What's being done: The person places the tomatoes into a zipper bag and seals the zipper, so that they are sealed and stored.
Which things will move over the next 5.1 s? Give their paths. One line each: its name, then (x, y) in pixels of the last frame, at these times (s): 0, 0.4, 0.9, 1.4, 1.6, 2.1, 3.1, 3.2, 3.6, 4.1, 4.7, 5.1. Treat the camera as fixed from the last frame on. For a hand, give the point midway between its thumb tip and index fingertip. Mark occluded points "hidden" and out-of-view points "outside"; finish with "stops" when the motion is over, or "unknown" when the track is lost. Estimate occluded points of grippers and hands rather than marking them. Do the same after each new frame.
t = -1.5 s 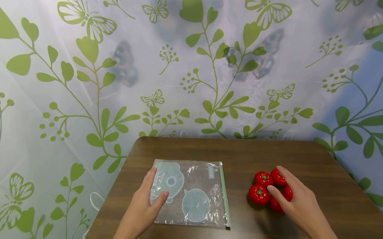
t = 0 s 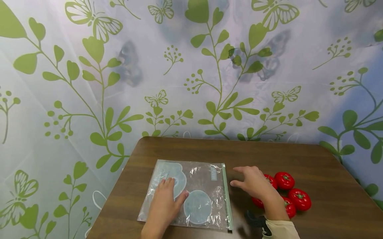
clear zipper bag: (187, 195) (187, 194) (187, 195) (185, 193) (185, 193) (184, 193) (181, 193) (181, 193) (180, 193) (180, 193) (180, 191) (180, 190)
left hand: (183, 187) (185, 191) (187, 198) (186, 196) (186, 197) (183, 196) (188, 191) (192, 190) (209, 190) (221, 191) (223, 198) (222, 201)
right hand: (234, 178) (233, 179) (233, 181) (231, 182) (229, 182) (224, 182) (222, 183) (222, 183) (222, 182) stops

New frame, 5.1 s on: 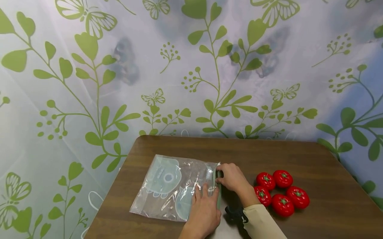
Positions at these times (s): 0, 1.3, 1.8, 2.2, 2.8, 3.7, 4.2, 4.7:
left hand: (221, 200) (214, 202) (211, 198) stops
right hand: (219, 178) (218, 176) (220, 174) (227, 176) (250, 181) (280, 184) (294, 184) (304, 188)

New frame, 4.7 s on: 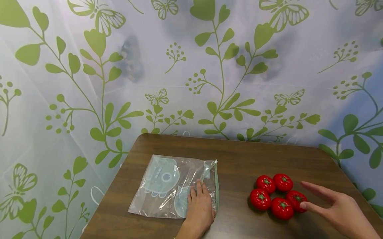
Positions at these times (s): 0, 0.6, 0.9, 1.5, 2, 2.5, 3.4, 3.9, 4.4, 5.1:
red tomato: (297, 201) (297, 201) (297, 201) (297, 201) (297, 201) (298, 200) (295, 195) (282, 192) (263, 189) (247, 184)
right hand: (305, 193) (312, 200) (312, 199) (307, 200) (305, 199) (307, 199) (304, 194) (289, 191) (270, 189) (254, 183)

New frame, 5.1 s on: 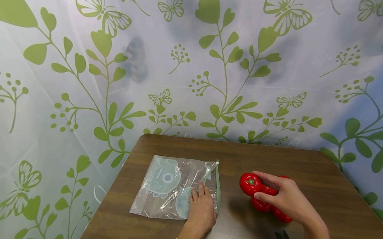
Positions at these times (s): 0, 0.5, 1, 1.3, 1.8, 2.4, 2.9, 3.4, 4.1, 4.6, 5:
red tomato: (251, 184) (242, 181) (230, 181) (223, 184) (217, 188) (213, 191) (213, 191) (210, 190) (203, 189) (197, 189) (197, 189)
left hand: (214, 200) (213, 200) (213, 200) (214, 200) (214, 198) (214, 198) (216, 201) (214, 197) (212, 193) stops
right hand: (256, 184) (248, 181) (235, 181) (228, 184) (221, 188) (216, 191) (217, 193) (213, 191) (209, 189) (206, 191) (215, 194)

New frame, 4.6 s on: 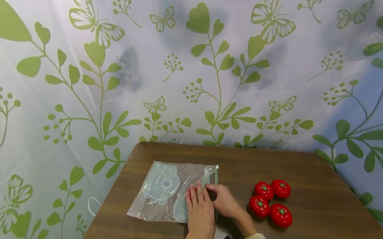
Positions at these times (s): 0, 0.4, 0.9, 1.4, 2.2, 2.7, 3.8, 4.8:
right hand: (203, 197) (212, 199) (232, 196) (254, 196) (282, 205) (292, 211) (292, 213) (288, 214)

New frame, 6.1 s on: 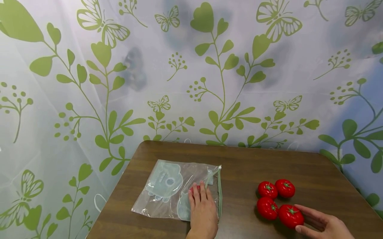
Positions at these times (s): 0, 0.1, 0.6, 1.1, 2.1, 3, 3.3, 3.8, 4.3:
red tomato: (291, 216) (292, 216) (295, 217) (297, 217) (299, 213) (290, 206) (281, 202) (266, 194) (252, 191)
red tomato: (267, 208) (269, 208) (272, 209) (275, 210) (289, 222) (300, 228) stops
right hand: (298, 216) (299, 216) (303, 216) (304, 216) (305, 212) (298, 206) (291, 202) (274, 196) (259, 190)

